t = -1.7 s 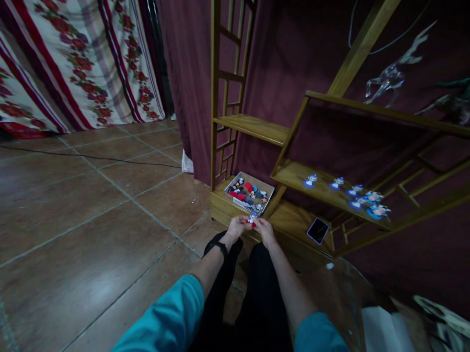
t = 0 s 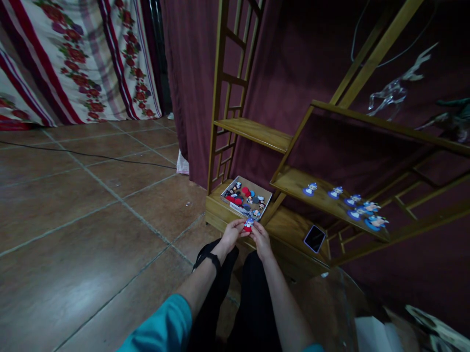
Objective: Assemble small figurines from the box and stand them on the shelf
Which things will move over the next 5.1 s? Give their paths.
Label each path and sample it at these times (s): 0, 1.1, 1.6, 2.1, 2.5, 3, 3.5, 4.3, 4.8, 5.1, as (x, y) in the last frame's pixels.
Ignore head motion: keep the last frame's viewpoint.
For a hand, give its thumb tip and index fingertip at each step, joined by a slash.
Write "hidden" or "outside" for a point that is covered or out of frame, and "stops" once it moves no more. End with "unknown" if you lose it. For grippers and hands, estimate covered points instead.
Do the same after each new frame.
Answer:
left hand: (246, 225)/(247, 222) (248, 229)/(249, 224) (250, 229)/(250, 224) (250, 230)/(248, 220) (251, 231)/(245, 219) (251, 233)/(248, 221) (252, 230)/(245, 218) (251, 228)/(250, 222) (254, 231)/(252, 223) (255, 232)/(253, 223)
right hand: (253, 227)/(252, 221) (251, 231)/(251, 224) (251, 229)/(253, 221) (251, 229)/(252, 220) (251, 231)/(251, 221) (251, 232)/(250, 223) (253, 228)/(253, 222) (253, 229)/(255, 221) (257, 225)/(255, 222) (262, 222)/(255, 221)

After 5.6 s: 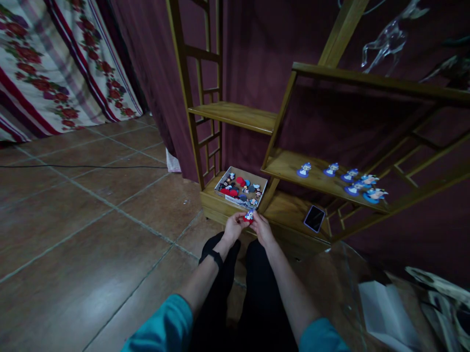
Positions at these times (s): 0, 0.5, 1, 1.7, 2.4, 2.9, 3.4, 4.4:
left hand: (251, 223)/(248, 215) (249, 224)/(247, 215) (246, 219)/(246, 213) (244, 221)/(246, 213) (245, 219)/(244, 212) (248, 219)/(248, 213) (247, 219)/(246, 212) (244, 214)/(246, 215)

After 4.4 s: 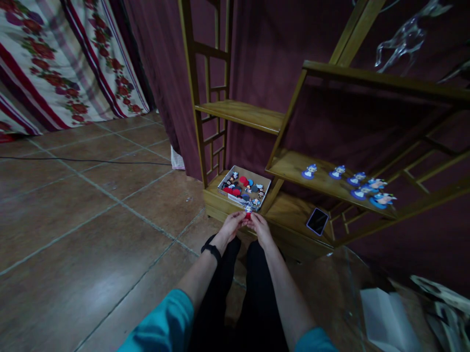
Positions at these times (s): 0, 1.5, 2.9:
left hand: (247, 213)/(248, 215) (250, 219)/(248, 212) (253, 226)/(250, 218)

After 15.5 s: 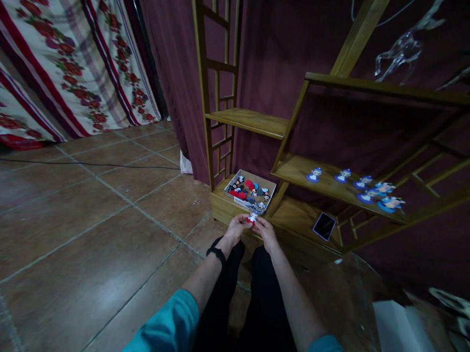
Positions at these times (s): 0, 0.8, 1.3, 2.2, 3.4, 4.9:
left hand: (253, 225)/(251, 217) (252, 223)/(251, 215) (252, 224)/(252, 215) (251, 221)/(250, 215) (249, 218)/(250, 213) (242, 211)/(250, 218)

